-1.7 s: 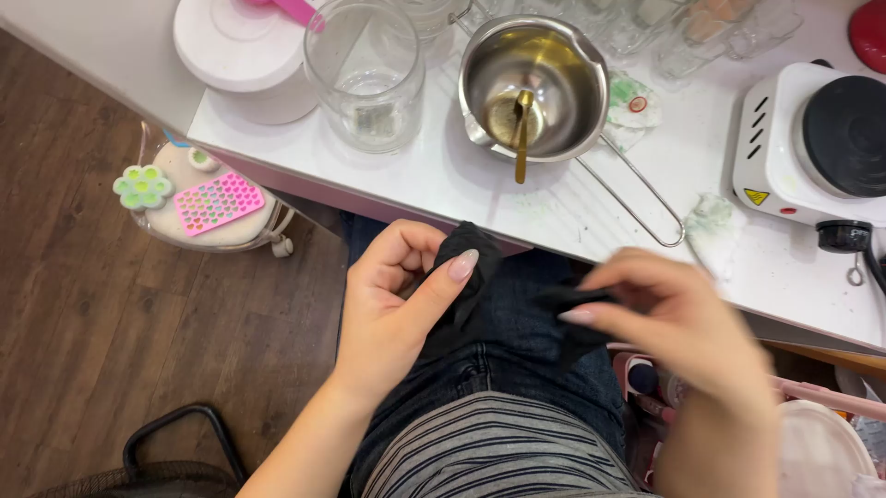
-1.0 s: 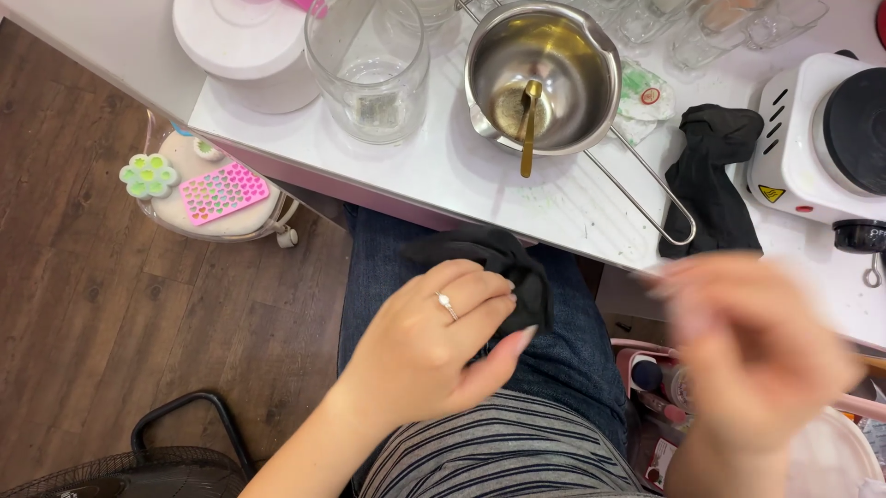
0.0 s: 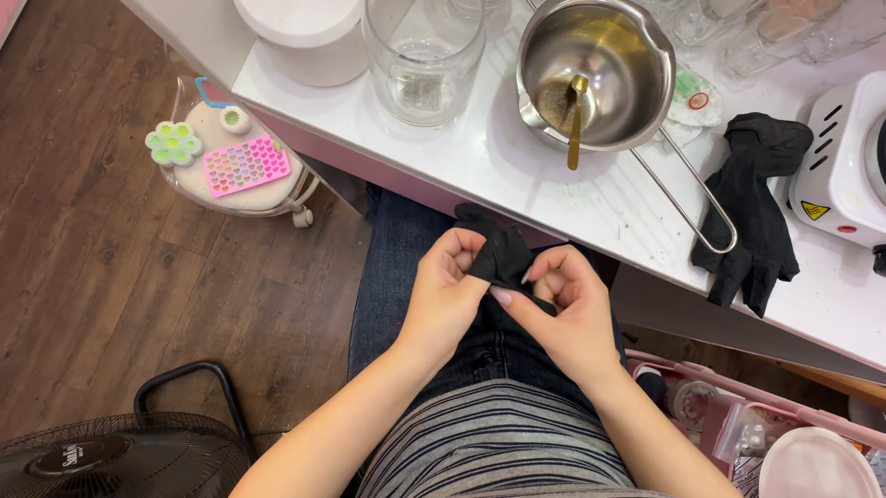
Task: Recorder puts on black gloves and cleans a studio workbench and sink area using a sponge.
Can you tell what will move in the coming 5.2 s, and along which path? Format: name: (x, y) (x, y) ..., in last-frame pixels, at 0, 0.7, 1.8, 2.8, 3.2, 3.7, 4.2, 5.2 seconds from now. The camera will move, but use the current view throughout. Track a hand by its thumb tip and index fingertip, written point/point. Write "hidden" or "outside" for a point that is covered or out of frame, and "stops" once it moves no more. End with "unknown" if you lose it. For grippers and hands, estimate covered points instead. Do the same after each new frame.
black disposable glove: (503, 256) (523, 247) (507, 332) (543, 322) (538, 342) (553, 325) (533, 271) (498, 329)
left hand: (498, 254)/(493, 250) (511, 272)/(487, 267) (493, 282)/(495, 290) (521, 316)/(521, 275) (499, 306)/(493, 317) (534, 384)/(514, 365) (505, 307)/(496, 293) (543, 310)/(532, 244)
right hand: (501, 296)/(524, 281) (554, 256)/(543, 236) (553, 299)/(529, 299) (560, 272)/(547, 286) (563, 298)/(559, 315) (570, 331)/(582, 326) (573, 306)/(574, 283) (471, 199)/(457, 166)

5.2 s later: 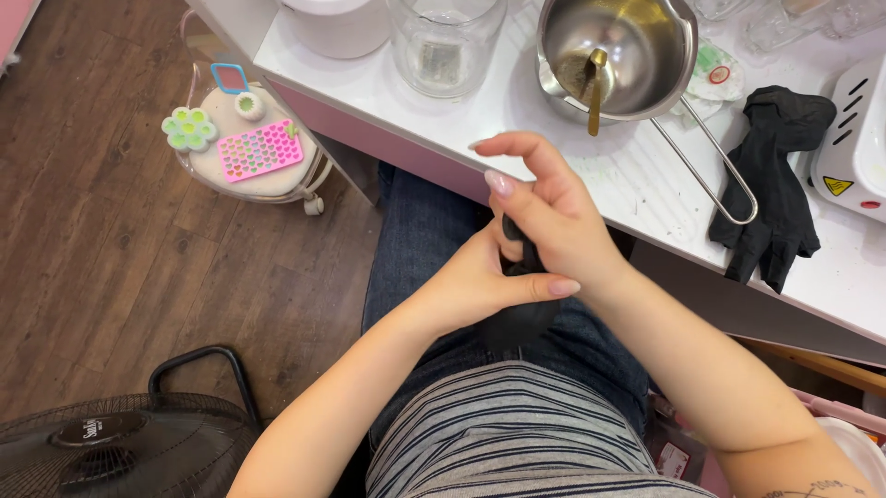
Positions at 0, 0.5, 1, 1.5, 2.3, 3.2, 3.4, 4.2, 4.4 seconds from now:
black disposable glove: (519, 307) (512, 319) (519, 258) (507, 241) (513, 224) (540, 259) (550, 245) (535, 226) hidden
left hand: (561, 290)/(547, 231) (545, 241)/(533, 226) (506, 240)/(510, 220) (525, 267)/(505, 228) (482, 222)/(473, 219) (630, 319)/(624, 316) (650, 310)/(631, 327) (637, 344)/(618, 349) (632, 349)/(623, 348)
right hand: (496, 182)/(481, 153) (493, 153)/(475, 135) (506, 138)/(496, 117) (527, 150)/(473, 159) (568, 212)/(526, 161) (606, 263)/(590, 267) (613, 262)/(582, 248) (518, 162)/(454, 172) (511, 168)/(450, 149)

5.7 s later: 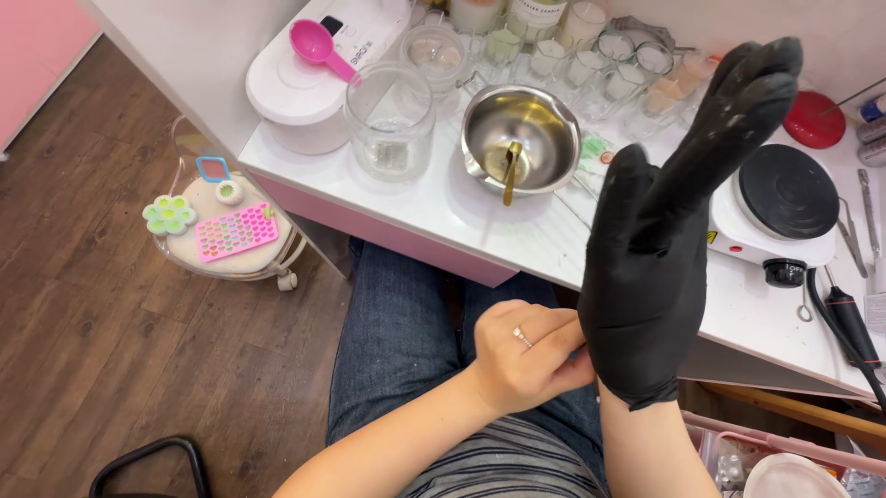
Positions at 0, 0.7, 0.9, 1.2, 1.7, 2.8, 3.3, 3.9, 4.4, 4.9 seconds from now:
black disposable glove: (650, 236) (650, 236) (650, 236) (650, 236) (640, 239) (452, 303) (434, 286) (438, 306) (449, 330) (451, 349)
left hand: (598, 343)/(592, 318) (652, 384)/(628, 359) (704, 421)/(679, 409) (717, 414)/(688, 381) (640, 361)/(609, 370) (444, 307)/(437, 310) (426, 301)/(401, 319) (434, 303)/(438, 288) (426, 288)/(435, 291) (425, 291)/(430, 304)
right hand: (613, 174)/(726, 108) (688, 252)/(729, 208) (681, 257)/(721, 216) (664, 269)/(695, 229) (651, 286)/(664, 264) (503, 372)/(479, 342) (465, 308)/(460, 296) (464, 309)/(479, 306) (501, 293)/(482, 278) (498, 330)/(483, 329)

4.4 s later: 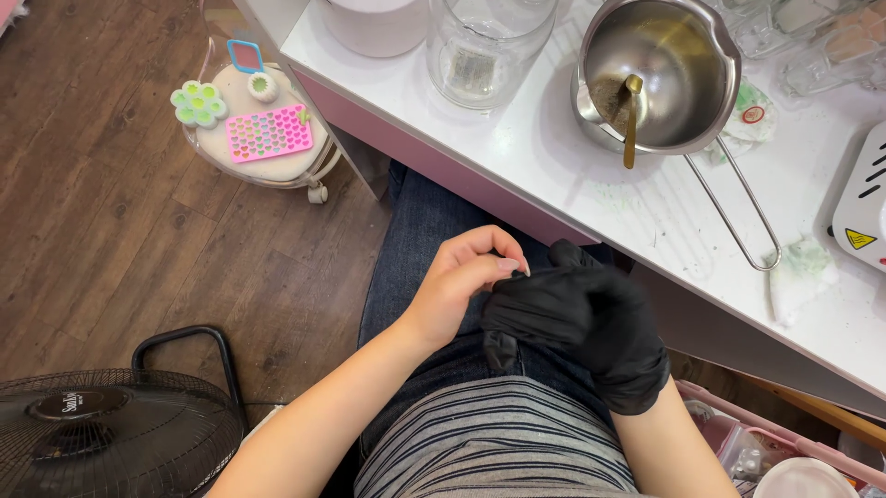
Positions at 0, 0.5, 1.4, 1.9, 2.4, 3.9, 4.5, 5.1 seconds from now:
black disposable glove: (526, 311) (532, 339) (549, 355) (571, 362) (578, 268) (553, 283) (562, 283) (603, 273)
left hand: (506, 260)/(514, 264) (508, 267)/(510, 280) (528, 322)/(516, 318) (546, 437)/(522, 388) (551, 324)/(536, 300) (581, 274)/(573, 221) (558, 281)/(556, 258) (552, 311)/(543, 288)
right hand: (589, 275)/(566, 253) (583, 320)/(564, 315) (623, 322)/(608, 322) (603, 367)/(586, 340) (605, 326)/(605, 287) (578, 179)/(556, 197) (589, 261)/(576, 184) (588, 342)/(602, 247)

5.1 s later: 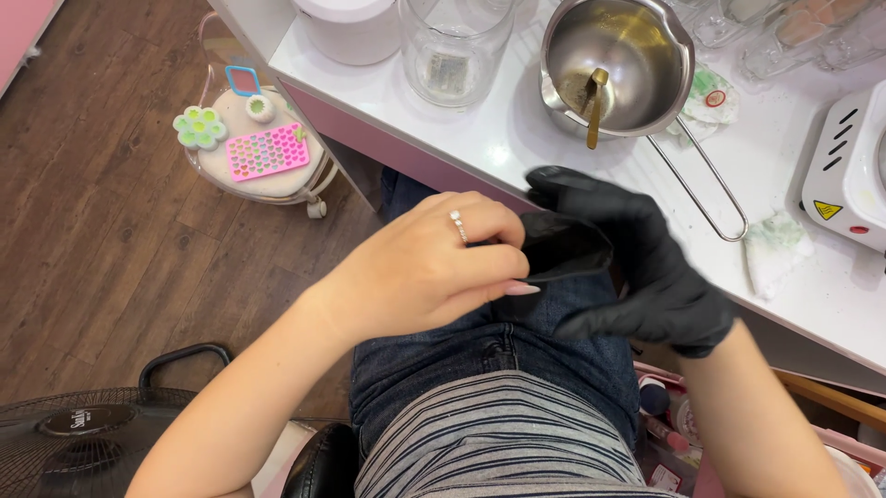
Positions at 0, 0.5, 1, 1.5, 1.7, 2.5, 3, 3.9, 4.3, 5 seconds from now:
black disposable glove: (556, 252) (521, 312) (512, 343) (523, 262) (524, 285) (497, 268) (530, 253) (479, 271) (441, 253) hidden
left hand: (517, 295)/(507, 273) (555, 285)/(535, 179) (551, 264)/(558, 247) (549, 300)/(540, 242) (552, 286)/(554, 258) (487, 267)/(498, 267) (569, 339)/(557, 304) (474, 318)/(468, 318) (455, 310)/(464, 298) (314, 198)/(342, 148)
right hand: (559, 324)/(561, 229) (535, 202)/(523, 133) (498, 170)/(462, 133) (520, 144)/(478, 119) (541, 123)/(496, 98) (586, 243)/(568, 183) (558, 267)/(549, 250) (484, 274)/(475, 275) (453, 291)/(451, 285) (402, 325)/(398, 316)

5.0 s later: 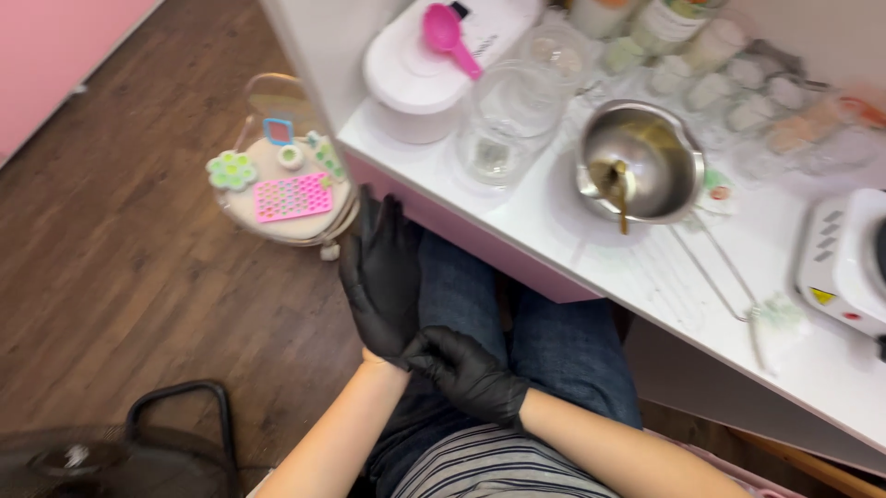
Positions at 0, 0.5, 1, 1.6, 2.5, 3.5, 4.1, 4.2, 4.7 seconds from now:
steel melting pot with gold spoon: (640, 162) (640, 162) (640, 162) (640, 162) (640, 162) (640, 162) (640, 162) (640, 162) (773, 103)
green-stained white wipe: (778, 326) (778, 326) (778, 326) (778, 326) (753, 278) (733, 220) (733, 220) (733, 220) hidden
left hand: (345, 238)/(372, 195) (296, 197)/(347, 129) (113, 187)/outside (274, 230)/(330, 88) (567, 350)/(585, 331) (454, 267)/(496, 280) (546, 224)/(593, 232) (553, 264)/(579, 292) (667, 335)/(648, 317)
right hand: (410, 364)/(405, 355) (394, 355)/(392, 337) (404, 405)/(380, 391) (468, 375)/(449, 358) (712, 310)/(743, 282) (677, 261)/(694, 221) (674, 290)/(719, 206) (660, 297)/(684, 238) (706, 334)/(743, 317)

